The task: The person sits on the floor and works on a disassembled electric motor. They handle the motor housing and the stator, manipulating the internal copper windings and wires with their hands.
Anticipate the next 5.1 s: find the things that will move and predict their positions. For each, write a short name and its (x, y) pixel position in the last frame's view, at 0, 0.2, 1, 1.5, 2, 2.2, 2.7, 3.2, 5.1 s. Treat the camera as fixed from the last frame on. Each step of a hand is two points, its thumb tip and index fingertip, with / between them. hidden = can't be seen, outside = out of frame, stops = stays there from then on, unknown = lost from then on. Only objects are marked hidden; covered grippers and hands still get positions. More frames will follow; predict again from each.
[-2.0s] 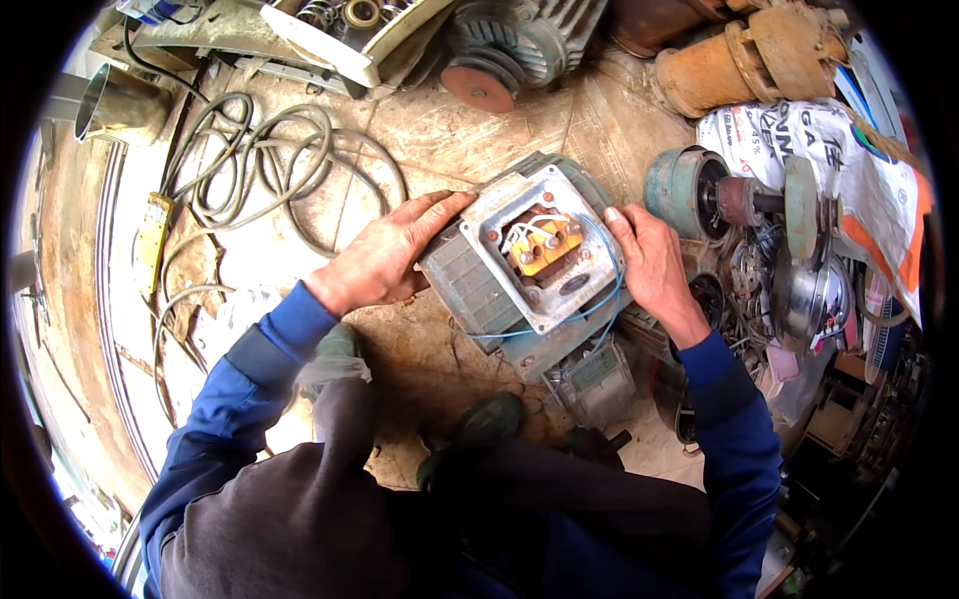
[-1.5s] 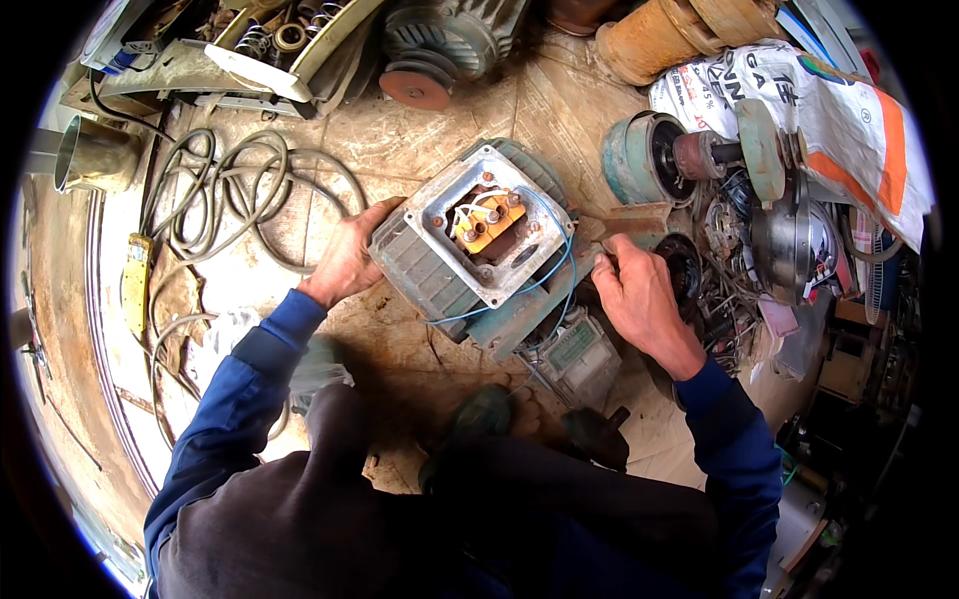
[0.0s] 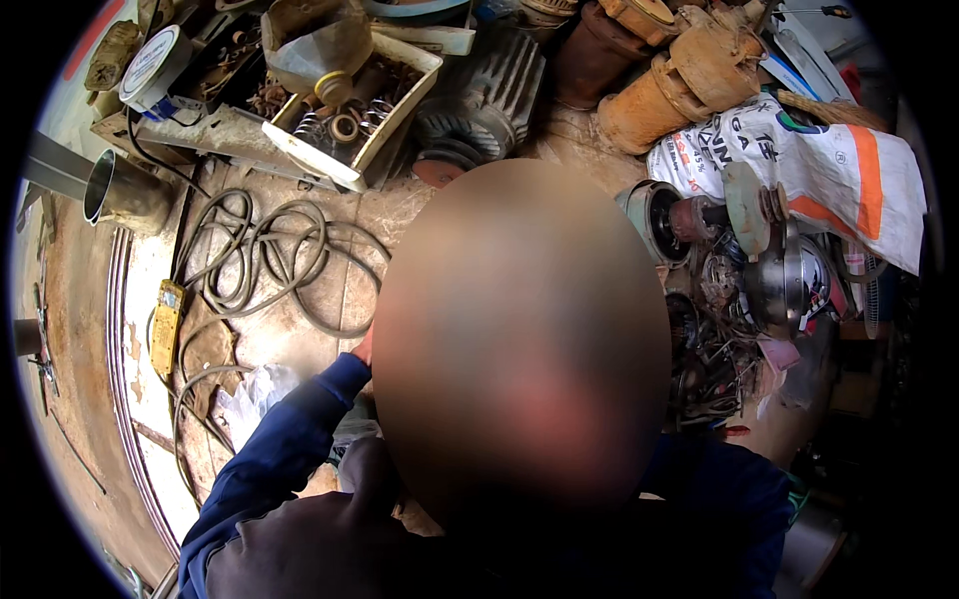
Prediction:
teal motor housing with copper stator windings: (481, 319) (470, 326) (432, 350) (492, 320) (481, 335) (462, 345) (481, 314) (505, 291) (500, 252)
left hand: (431, 319)/(433, 289) (422, 318)/(427, 295) (347, 350)/(350, 347) (419, 331)/(421, 308) (423, 346)/(421, 320) (405, 350)/(398, 334) (433, 294)/(396, 315) (461, 251)/(414, 282) (462, 193)/(453, 229)
right hand: (514, 400)/(523, 392) (501, 405)/(512, 399) (449, 427)/(455, 418) (486, 409)/(499, 409) (501, 414)/(514, 416) (512, 409)/(522, 410) (573, 317)/(579, 313) (595, 300)/(599, 286) (578, 259)/(573, 231)

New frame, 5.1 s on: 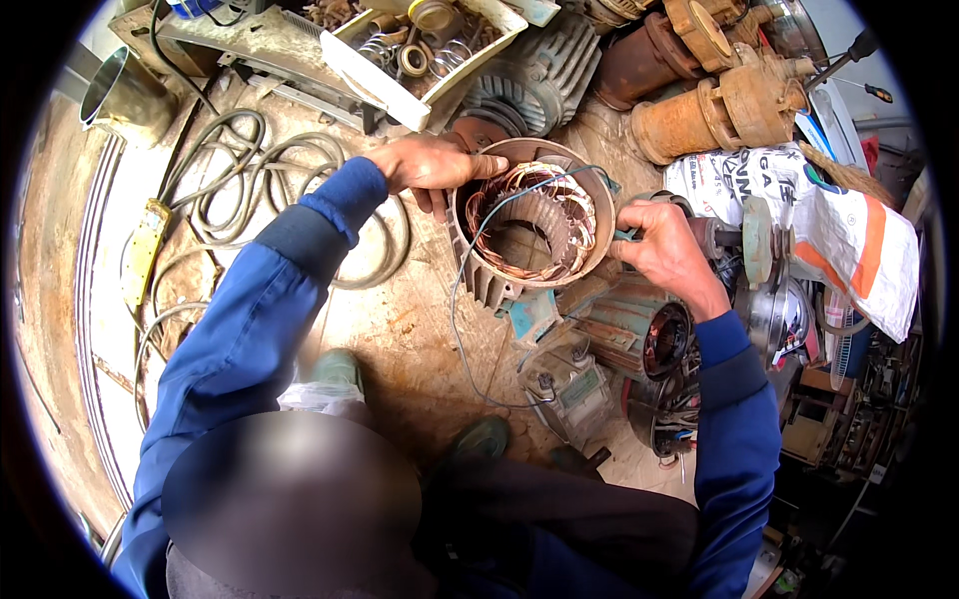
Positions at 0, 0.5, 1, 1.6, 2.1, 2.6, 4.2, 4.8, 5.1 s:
teal motor housing with copper stator windings: (530, 228) (530, 226) (521, 221) (507, 220) (491, 220) (477, 236) (501, 258) (503, 233) (518, 232)
left hand: (508, 160)/(481, 194) (506, 160)/(477, 194) (494, 160)/(468, 188) (475, 166)/(448, 193) (458, 166)/(444, 180) (448, 180)/(414, 217) (468, 218)/(442, 207) (456, 183)/(456, 184) (473, 169)/(472, 184)
right hand: (607, 251)/(606, 224) (604, 251)/(603, 222) (603, 246)/(600, 216) (592, 237)/(601, 200) (572, 242)/(596, 206) (556, 271)/(587, 240) (578, 303)/(602, 275) (575, 268)/(602, 241) (589, 269)/(616, 243)

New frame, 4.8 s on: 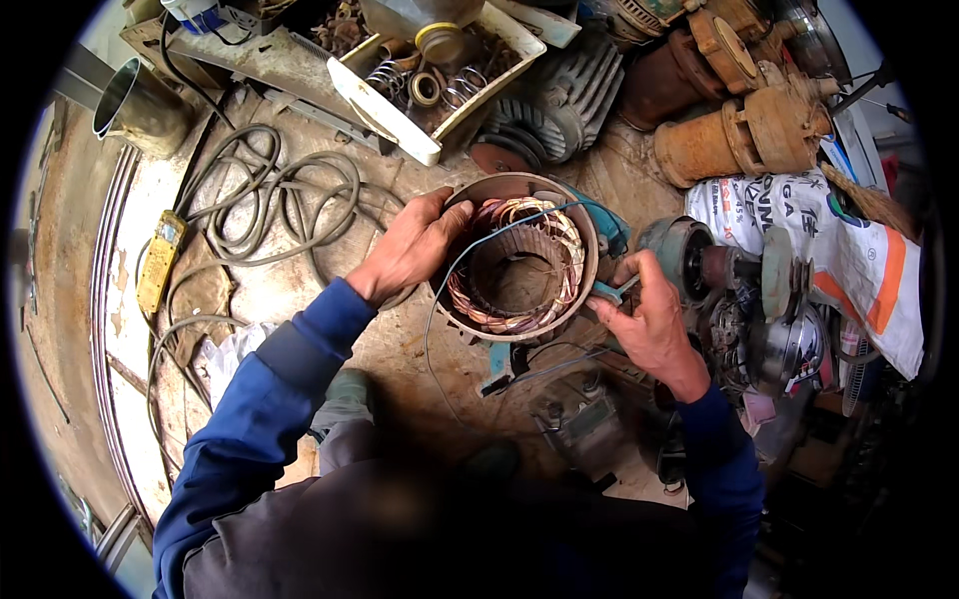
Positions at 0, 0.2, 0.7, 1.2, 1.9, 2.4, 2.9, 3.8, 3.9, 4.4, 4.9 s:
teal motor housing with copper stator windings: (518, 262) (534, 262) (547, 249) (551, 249) (537, 295) (529, 306) (522, 313) (521, 313) (518, 313) (503, 305) (500, 302)
left hand: (472, 210)/(473, 208) (489, 196)/(489, 209) (506, 180)/(509, 187) (510, 180)/(512, 188) (489, 237)/(489, 235) (470, 262)/(475, 235) (459, 273)/(465, 243) (462, 268)/(471, 241) (459, 267)/(470, 239) (454, 262)/(466, 213) (486, 273)/(517, 232)
right hand: (589, 301)/(618, 274) (604, 301)/(633, 274) (615, 286)/(640, 265) (617, 290)/(641, 269) (607, 345)/(631, 315) (600, 359)/(624, 324) (599, 367)/(620, 335) (598, 364)/(611, 339) (597, 362)/(608, 339) (590, 357)/(593, 335) (591, 352)/(592, 333)

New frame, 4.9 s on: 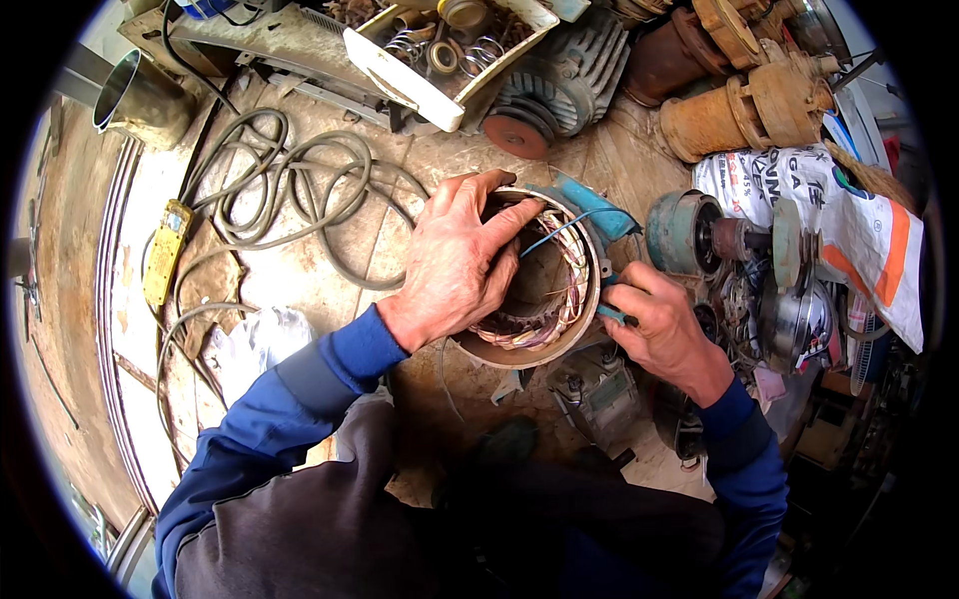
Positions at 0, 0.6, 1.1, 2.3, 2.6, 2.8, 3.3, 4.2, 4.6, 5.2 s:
teal motor housing with copper stator windings: (518, 274) (529, 270) (522, 266) (535, 274) (542, 274) (545, 274) (540, 281) (533, 294) (529, 297) (503, 295)
left hand: (504, 245)/(535, 202) (513, 243)/(548, 196) (504, 236)/(535, 192) (508, 254)/(515, 230) (536, 275)/(522, 239) (539, 279)/(524, 246) (525, 289)/(510, 262) (469, 278)/(479, 237) (463, 279)/(457, 236) (439, 274)/(439, 234)
right hand: (610, 324)/(611, 303) (615, 318)/(619, 297) (610, 314)/(616, 293) (623, 306)/(630, 283) (628, 304)/(634, 282) (631, 305)/(636, 283) (624, 318)/(629, 295) (624, 336)/(624, 315) (623, 341)/(616, 314) (603, 339)/(593, 323)

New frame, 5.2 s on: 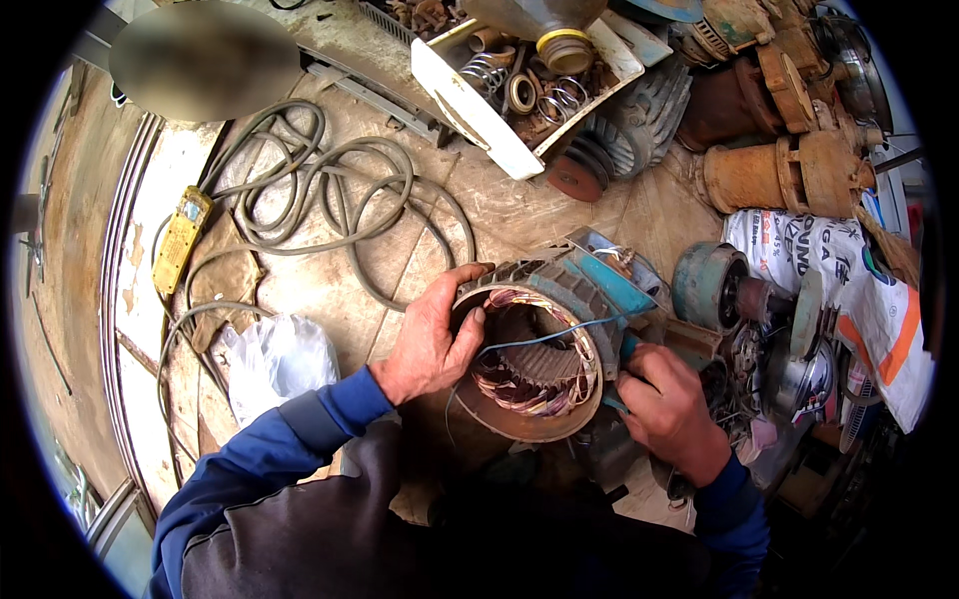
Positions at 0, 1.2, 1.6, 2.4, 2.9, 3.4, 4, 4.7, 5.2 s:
teal motor housing with copper stator windings: (539, 343) (550, 336) (550, 339) (527, 340) (536, 349) (546, 360) (547, 363) (556, 351) (553, 341)
left hand: (476, 311)/(480, 269) (493, 307)/(491, 263) (492, 308)/(495, 266) (497, 305)/(488, 252) (518, 306)/(525, 258) (526, 317)/(541, 267) (523, 331)/(540, 276) (512, 284)/(533, 263) (503, 261)/(521, 253)
right hand: (628, 396)/(623, 382) (642, 390)/(643, 372) (639, 397)/(640, 378) (615, 417)/(612, 385) (596, 438)/(608, 421) (592, 440)/(616, 419) (599, 444)/(621, 430) (603, 432)/(625, 417) (603, 419)/(625, 407)

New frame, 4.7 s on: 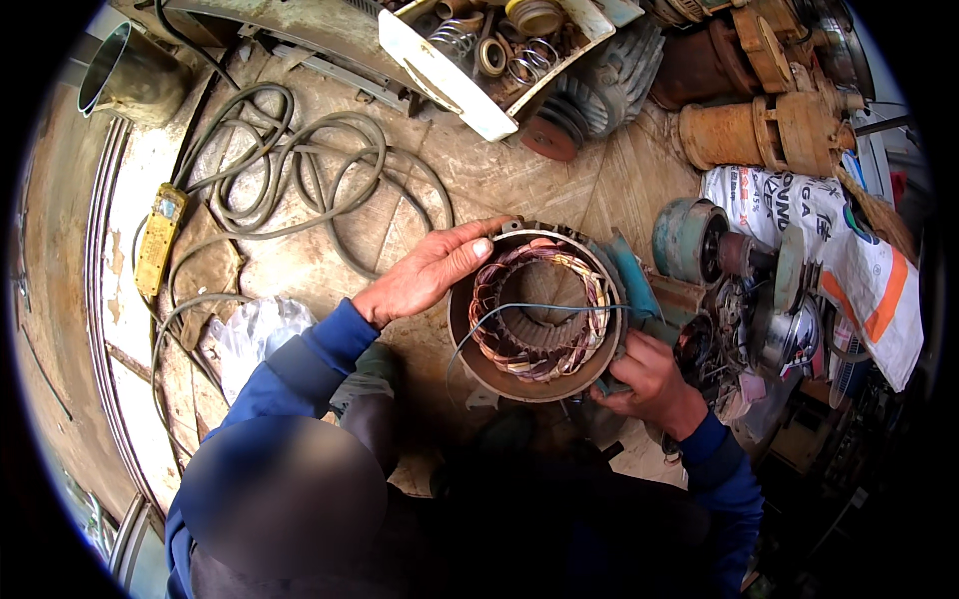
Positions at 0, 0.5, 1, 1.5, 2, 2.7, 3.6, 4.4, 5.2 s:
teal motor housing with copper stator windings: (541, 310) (537, 300) (544, 291) (551, 289) (551, 287) (548, 284) (540, 288) (556, 284) (584, 278)
left hand: (492, 246)/(511, 224) (481, 223)/(498, 215) (493, 221)/(510, 217) (499, 214)/(519, 219) (497, 216)/(515, 212) (493, 211)/(514, 210) (478, 222)/(493, 204) (488, 250)/(507, 204) (505, 277)/(523, 210)
right hand: (593, 388)/(614, 372) (593, 375)/(614, 361) (604, 364)/(627, 355) (608, 360)/(628, 347) (610, 358)/(627, 345) (612, 356)/(614, 336) (604, 361)/(627, 344) (630, 334)/(651, 317) (648, 303)/(666, 286)

